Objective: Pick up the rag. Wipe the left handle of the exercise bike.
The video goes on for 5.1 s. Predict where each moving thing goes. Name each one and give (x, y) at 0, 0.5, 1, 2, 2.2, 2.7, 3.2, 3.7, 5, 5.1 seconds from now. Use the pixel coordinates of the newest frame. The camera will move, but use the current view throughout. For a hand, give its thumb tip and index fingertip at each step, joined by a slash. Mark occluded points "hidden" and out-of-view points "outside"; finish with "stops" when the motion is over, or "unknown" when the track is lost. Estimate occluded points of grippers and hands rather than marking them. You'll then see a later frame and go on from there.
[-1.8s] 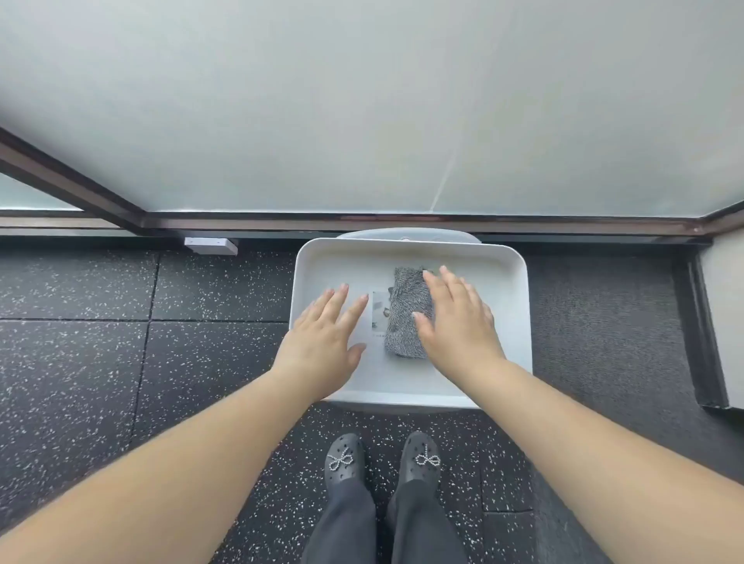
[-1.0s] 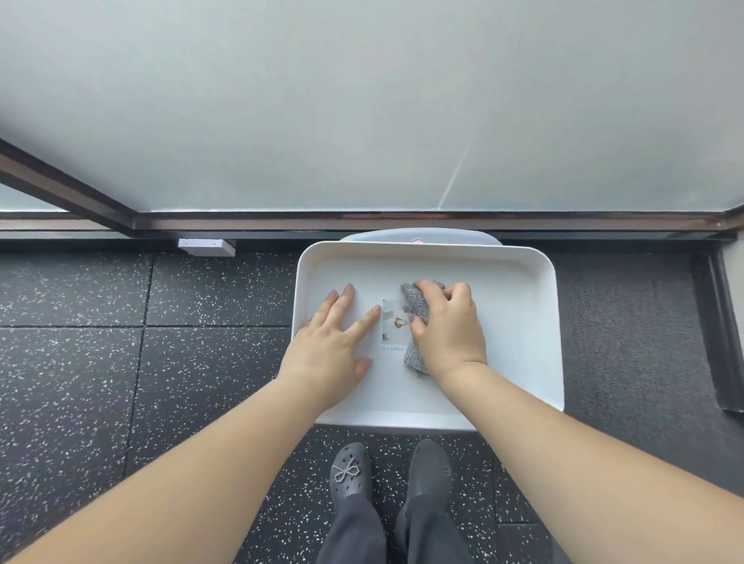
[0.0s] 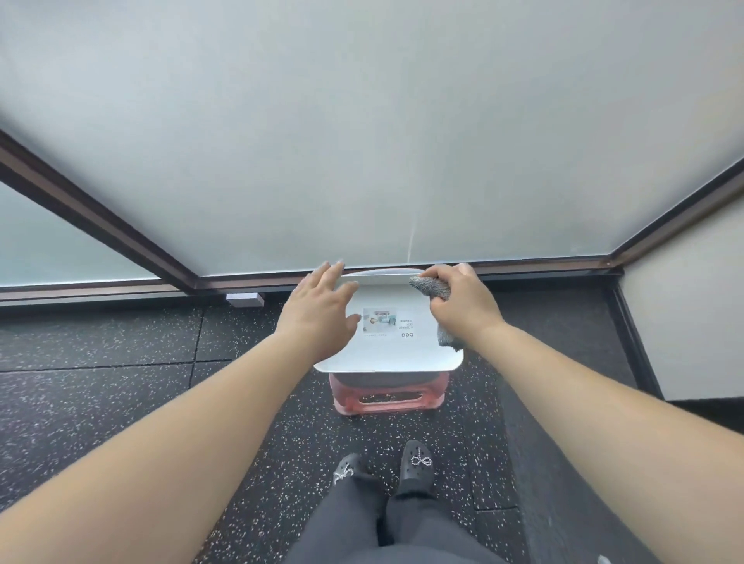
gray fluffy rag: (439, 300) (485, 385) outside hidden hidden hidden hidden hidden hidden hidden
left hand: (359, 310)/(355, 275) (362, 381)/(369, 332) (455, 556)/(479, 491) outside unknown
right hand: (436, 296)/(421, 278) (456, 366)/(485, 330) outside unknown

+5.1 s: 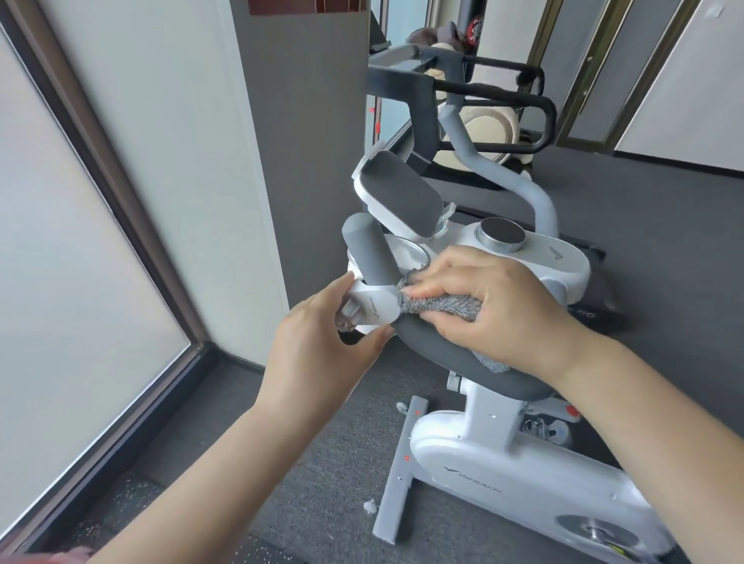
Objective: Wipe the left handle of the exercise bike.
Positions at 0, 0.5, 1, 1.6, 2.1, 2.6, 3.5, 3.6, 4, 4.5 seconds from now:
gray fluffy rag: (457, 308) (480, 327) (470, 320) (523, 354) (573, 372) (580, 356) (565, 309) (565, 324) (572, 341) (573, 310)
left hand: (392, 328)/(359, 270) (406, 329)/(362, 272) (433, 366)/(403, 293) (468, 370)/(421, 300) (504, 365)/(460, 317) (525, 373)/(508, 339) (525, 371)/(508, 340) (525, 370)/(508, 339) (527, 369)/(514, 339) (528, 369)/(520, 340)
right hand: (423, 310)/(404, 289) (459, 340)/(430, 329) (449, 333)/(427, 315) (504, 373)/(479, 359) (570, 387)/(539, 383) (591, 350)/(569, 356) (575, 311)/(555, 302) (579, 323)/(553, 316) (582, 339)/(564, 332) (572, 305)/(558, 294)

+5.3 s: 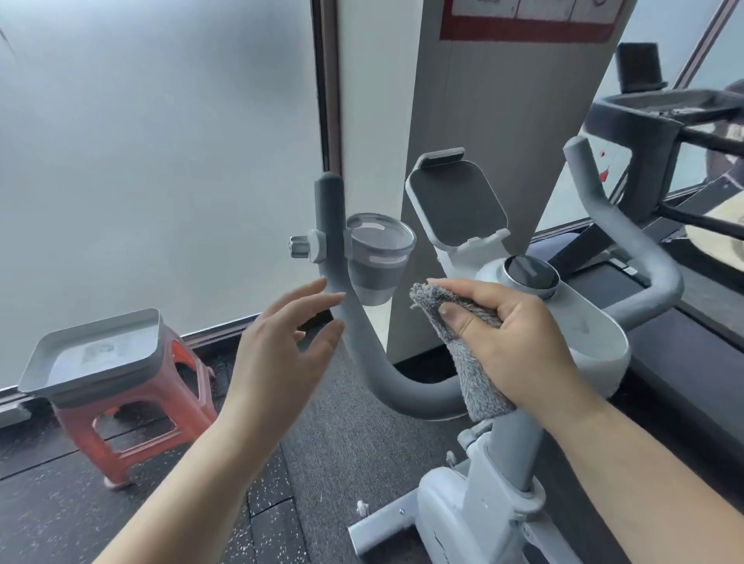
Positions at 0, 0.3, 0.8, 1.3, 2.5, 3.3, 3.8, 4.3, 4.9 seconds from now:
gray fluffy rag: (463, 351) (418, 246) (382, 226) (367, 220) (397, 313) (416, 323) (441, 347) (450, 353) (472, 348)
left hand: (343, 323)/(348, 295) (307, 250)/(303, 212) (315, 241)/(320, 221) (315, 242)/(321, 221) (331, 280)/(313, 218) (343, 305)/(314, 231) (354, 330)/(331, 263) (357, 328)/(342, 279) (370, 353)/(357, 307)
right hand: (441, 304)/(429, 282) (399, 205)/(390, 198) (347, 189)/(339, 203) (344, 181)/(331, 183) (361, 298)/(367, 284) (373, 317)/(377, 304) (396, 351)/(397, 339) (407, 365)/(407, 354) (439, 375)/(436, 363)

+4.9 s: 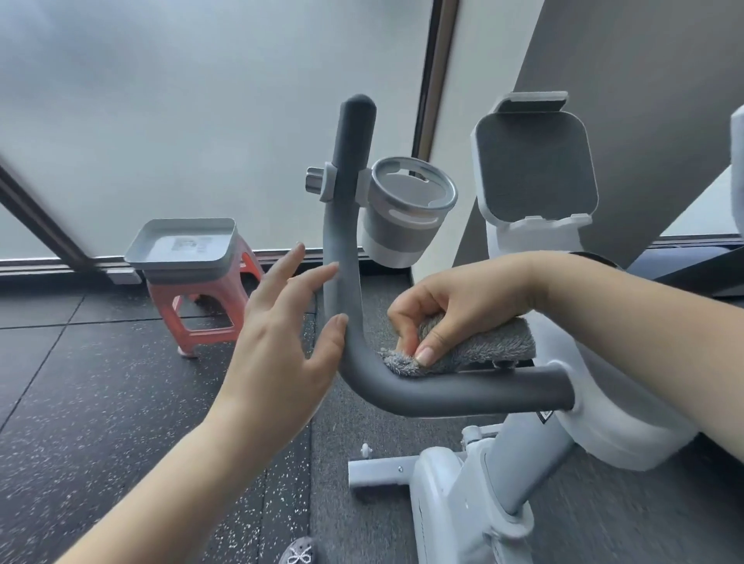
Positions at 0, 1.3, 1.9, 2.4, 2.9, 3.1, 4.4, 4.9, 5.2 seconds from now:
gray fluffy rag: (467, 349) (568, 346) (474, 352) (318, 274) (265, 217) (260, 216) (306, 238) (306, 253) (305, 284)
left hand: (341, 317)/(341, 261) (385, 355)/(389, 318) (336, 307)/(352, 286) (311, 299)/(340, 216) (264, 252)/(276, 162) (262, 261)/(279, 173) (309, 244)/(296, 216) (318, 259)/(298, 240) (307, 288)/(298, 262)
right hand: (417, 365)/(416, 351) (495, 367)/(500, 358) (438, 301)/(434, 288) (326, 287)/(322, 207) (261, 233)/(289, 212) (270, 227)/(275, 206) (333, 229)/(347, 137) (347, 239)/(343, 149) (346, 245)/(343, 149)

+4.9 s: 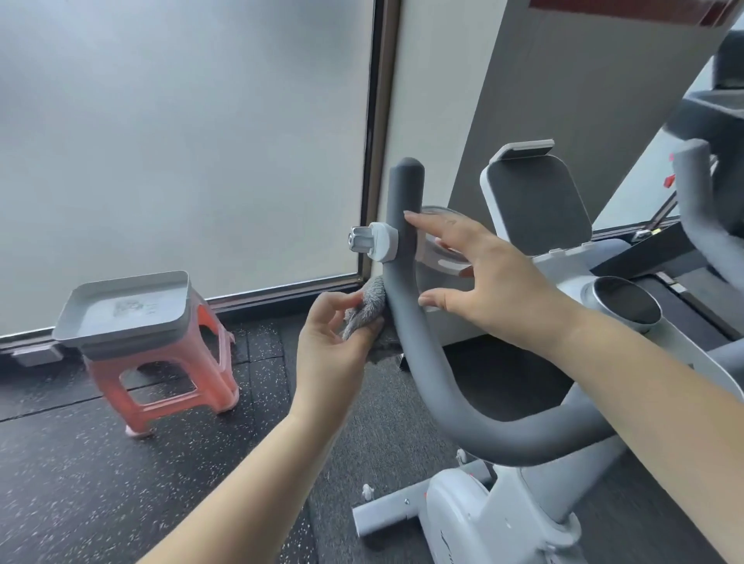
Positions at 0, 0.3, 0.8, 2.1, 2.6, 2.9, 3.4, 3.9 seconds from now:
gray fluffy rag: (372, 317) (379, 350) (376, 311) (480, 472) (573, 482) (597, 476) (633, 466) (698, 547)
left hand: (380, 320)/(368, 306) (377, 353)/(372, 330) (380, 314)/(372, 295) (475, 467)/(457, 455) (566, 483)/(548, 467) (590, 473)/(576, 459) (623, 461)/(613, 443) outside/(673, 515)
right hand: (419, 299)/(407, 213) (422, 305)/(408, 213) (418, 318)/(406, 209) (610, 372)/(563, 375) (637, 393)/(607, 396) (657, 384)/(634, 380) (687, 379)/(653, 376) (665, 392)/(647, 382)

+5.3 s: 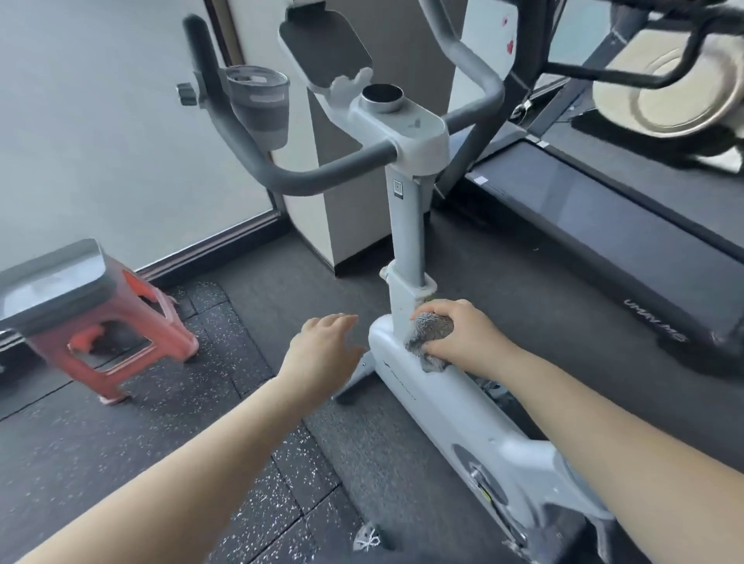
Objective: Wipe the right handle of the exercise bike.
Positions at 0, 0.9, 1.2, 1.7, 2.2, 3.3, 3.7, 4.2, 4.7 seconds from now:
gray fluffy rag: (431, 337) outside outside outside hidden outside outside outside outside
left hand: (362, 342)/(354, 310) outside/(405, 530) outside outside outside outside outside outside outside
right hand: (427, 346)/(411, 314) outside outside outside unknown

